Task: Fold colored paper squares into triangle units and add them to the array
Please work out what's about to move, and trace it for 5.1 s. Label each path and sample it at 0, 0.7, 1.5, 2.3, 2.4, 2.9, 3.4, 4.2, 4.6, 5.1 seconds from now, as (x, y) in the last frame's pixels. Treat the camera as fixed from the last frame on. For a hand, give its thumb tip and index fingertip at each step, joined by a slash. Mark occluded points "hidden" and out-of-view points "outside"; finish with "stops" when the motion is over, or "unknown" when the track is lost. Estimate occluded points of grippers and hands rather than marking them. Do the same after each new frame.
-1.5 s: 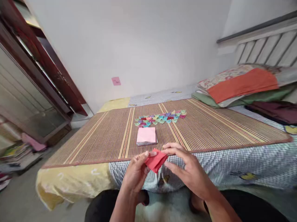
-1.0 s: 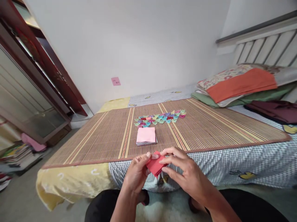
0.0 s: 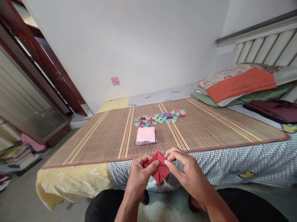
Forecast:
red origami paper: (159, 168) (162, 168) (162, 169) (165, 169) (165, 169) (165, 172) (168, 180) (161, 173) (168, 173) (172, 173)
left hand: (163, 161)/(158, 166) (168, 165)/(158, 172) (162, 159)/(154, 167) (164, 159)/(155, 151) (162, 159)/(155, 152) (169, 171)/(162, 170) (174, 172)/(160, 179) (161, 159)/(157, 163) (162, 162)/(157, 170) (161, 160)/(158, 174)
right hand: (167, 160)/(170, 168) (166, 158)/(171, 168) (167, 157)/(173, 168) (167, 156)/(168, 164) (167, 156)/(169, 164) (164, 161)/(168, 170) (165, 160)/(171, 171) (164, 162)/(172, 174) (169, 156)/(172, 167) (173, 151)/(180, 166)

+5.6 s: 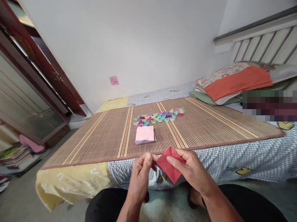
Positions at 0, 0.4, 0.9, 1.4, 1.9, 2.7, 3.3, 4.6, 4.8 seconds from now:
red origami paper: (171, 165) (171, 165) (163, 153) (167, 155) (169, 158) (160, 156) (158, 155) stops
left hand: (154, 153)/(159, 166) (162, 160)/(161, 170) (160, 154)/(156, 161) (166, 158)/(164, 158) (148, 150)/(150, 150) (162, 159)/(157, 159) (160, 157)/(158, 157) (156, 156)/(154, 162) (156, 155)/(154, 162)
right hand: (167, 155)/(171, 165) (167, 156)/(174, 164) (169, 149)/(169, 146) (166, 155)/(165, 158) (167, 157)/(167, 160) (165, 157)/(167, 165) (162, 155)/(164, 162) (164, 154)/(168, 162) (164, 154)/(168, 163)

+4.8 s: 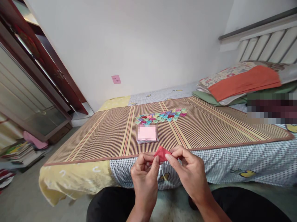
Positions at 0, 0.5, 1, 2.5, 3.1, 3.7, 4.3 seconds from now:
left hand: (160, 155)/(158, 162) (159, 156)/(158, 163) (159, 156)/(157, 164) (164, 154)/(157, 150) (157, 150)/(156, 152) (160, 148)/(156, 153) (167, 155)/(161, 163)
right hand: (168, 154)/(172, 163) (168, 154)/(173, 163) (166, 153)/(166, 150) (164, 152)/(166, 160) (161, 150)/(164, 158) (173, 144)/(177, 156) (164, 148)/(164, 156)

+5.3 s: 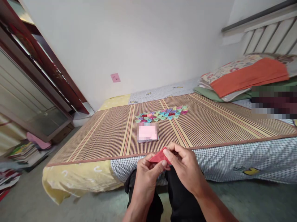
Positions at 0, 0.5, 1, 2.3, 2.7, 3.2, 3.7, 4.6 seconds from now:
red origami paper: (160, 157) (160, 157) (160, 159) (159, 156) (160, 161) (155, 150) (156, 121) (159, 130)
left hand: (167, 160)/(165, 160) (164, 160)/(164, 163) (166, 161)/(165, 166) (161, 157)/(160, 158) (157, 154)/(157, 161) (150, 144)/(150, 145) (154, 120)/(155, 118) (154, 123)/(159, 127)
right hand: (165, 149)/(166, 158) (162, 153)/(165, 163) (160, 153)/(163, 160) (173, 143)/(173, 150) (161, 155)/(164, 163) (160, 149)/(160, 150) (157, 118)/(158, 121) (158, 127)/(153, 125)

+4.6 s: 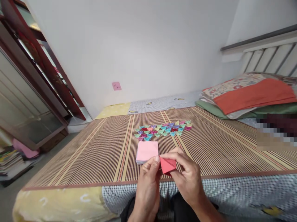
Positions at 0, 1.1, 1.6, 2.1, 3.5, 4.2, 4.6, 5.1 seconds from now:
red origami paper: (168, 165) (168, 188) (171, 191) (170, 192) (163, 174) (161, 171) (163, 172) (165, 172)
left hand: (162, 156)/(168, 160) (167, 177)/(165, 183) (172, 179)/(167, 186) (178, 185)/(172, 192) (163, 171)/(159, 181) (161, 168)/(156, 172) (159, 166)/(158, 173) (161, 168)/(161, 174)
right hand: (166, 159)/(160, 158) (177, 182)/(167, 181) (174, 177)/(172, 186) (171, 172)/(173, 185) (168, 176)/(171, 189) (167, 175)/(177, 191) (173, 172)/(176, 186) (169, 174)/(175, 188)

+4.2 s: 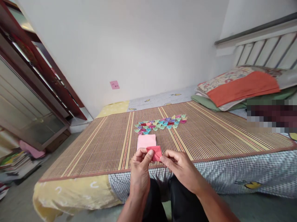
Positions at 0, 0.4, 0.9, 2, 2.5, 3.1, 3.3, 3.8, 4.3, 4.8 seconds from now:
red origami paper: (155, 153) (156, 154) (158, 153) (158, 156) (158, 163) (158, 163) (160, 165) (163, 166) (157, 164) (155, 164)
left hand: (154, 150)/(151, 154) (153, 148)/(153, 155) (155, 150)/(155, 156) (153, 151)/(155, 161) (156, 152)/(152, 164) (155, 156)/(152, 159) (156, 157)/(152, 158) (156, 165)/(161, 163) (152, 168)/(156, 161) (150, 164)/(155, 162)
right hand: (160, 155)/(167, 166) (164, 153)/(167, 163) (161, 154)/(166, 164) (160, 155)/(161, 163) (158, 161)/(161, 167) (157, 156)/(160, 164) (159, 157)/(160, 164) (161, 152)/(163, 161) (162, 156)/(157, 153) (160, 165)/(156, 163)

